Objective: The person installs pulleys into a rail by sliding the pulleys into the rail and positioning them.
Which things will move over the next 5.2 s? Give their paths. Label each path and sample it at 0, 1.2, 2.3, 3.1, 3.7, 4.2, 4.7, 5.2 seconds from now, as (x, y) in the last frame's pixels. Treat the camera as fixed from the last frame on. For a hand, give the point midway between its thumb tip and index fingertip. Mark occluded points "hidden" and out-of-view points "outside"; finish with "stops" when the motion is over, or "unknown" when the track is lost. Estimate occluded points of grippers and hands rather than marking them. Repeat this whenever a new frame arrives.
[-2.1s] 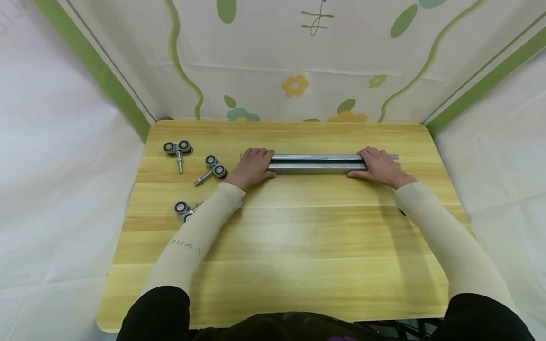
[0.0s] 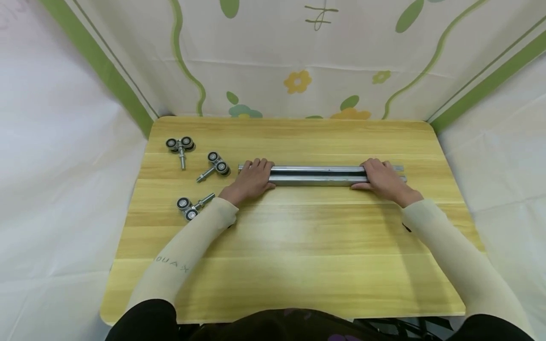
left hand: (274, 175) (273, 185) (228, 175) (209, 196) (209, 199) (207, 196) (200, 191) (194, 188)

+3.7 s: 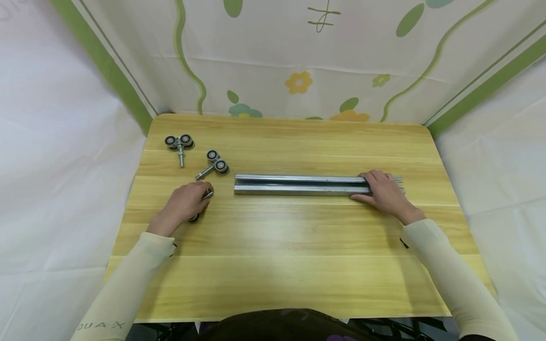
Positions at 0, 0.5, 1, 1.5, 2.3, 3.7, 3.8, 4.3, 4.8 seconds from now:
four-wheel metal pulley with bolt: (195, 207) (193, 208) (191, 207) (192, 204) (189, 201) (194, 201) (195, 201) (196, 199) (206, 194)
left hand: (208, 197) (206, 194) (199, 189) (193, 186) (186, 191) (187, 200) (186, 199) (187, 198) (196, 191)

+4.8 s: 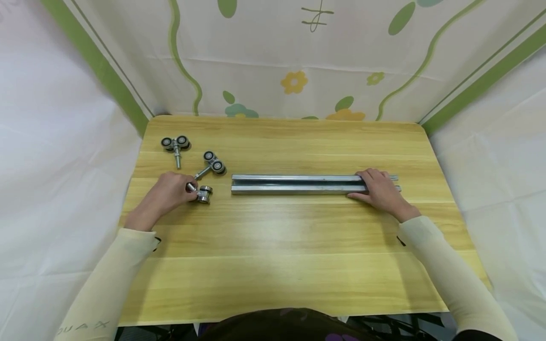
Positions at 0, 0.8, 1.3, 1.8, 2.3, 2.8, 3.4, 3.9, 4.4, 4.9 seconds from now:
four-wheel metal pulley with bolt: (202, 193) (223, 185) (226, 185) (228, 183) (231, 182) (234, 181) (237, 181) (244, 181) (256, 181) (266, 180)
left hand: (193, 192) (218, 183) (221, 182) (226, 180) (230, 180) (233, 182) (237, 180) (245, 181) (256, 181) (266, 180)

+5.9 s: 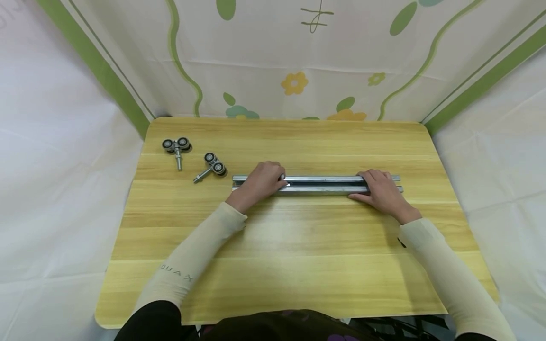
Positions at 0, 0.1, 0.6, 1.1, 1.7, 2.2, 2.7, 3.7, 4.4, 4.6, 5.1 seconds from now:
four-wheel metal pulley with bolt: (282, 182) (284, 182) (285, 182) (284, 182) (284, 182) (284, 182) (282, 183) (284, 183) (296, 182) (298, 182) (302, 183)
left hand: (285, 183) (286, 183) (289, 185) (273, 180) (261, 185) stops
right hand: (357, 187) (357, 186) (357, 187) (354, 182) (315, 175) (285, 180) (280, 184) (285, 183) (297, 183) (299, 183) (302, 183)

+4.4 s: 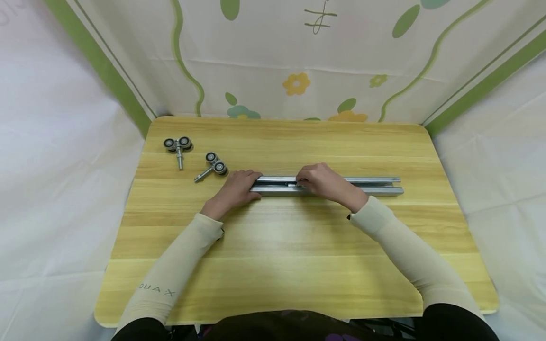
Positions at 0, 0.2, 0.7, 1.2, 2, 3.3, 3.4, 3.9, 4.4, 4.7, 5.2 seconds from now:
four-wheel metal pulley with bolt: (298, 183) (299, 183) (303, 183) (312, 183) (328, 184) (346, 184) (347, 184) (350, 183) (359, 183) (361, 183) (369, 184)
right hand: (299, 183) (300, 183) (304, 183) (312, 183) (328, 183) (348, 183) (349, 183) (353, 183) (363, 182) (366, 182) (373, 182)

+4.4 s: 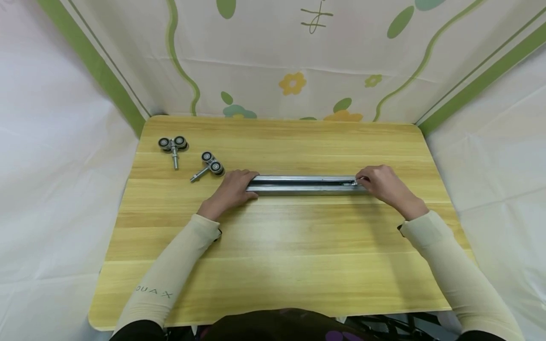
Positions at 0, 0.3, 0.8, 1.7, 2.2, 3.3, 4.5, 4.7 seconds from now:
four-wheel metal pulley with bolt: (355, 182) (357, 182) (364, 182) (377, 183) (381, 183) stops
left hand: (258, 186) (258, 186) (258, 185) (258, 186) (258, 186) (258, 186) (241, 176) (227, 175)
right hand: (359, 181) (362, 181) (369, 181) (382, 181) (387, 181) (389, 180) (378, 186) (377, 186)

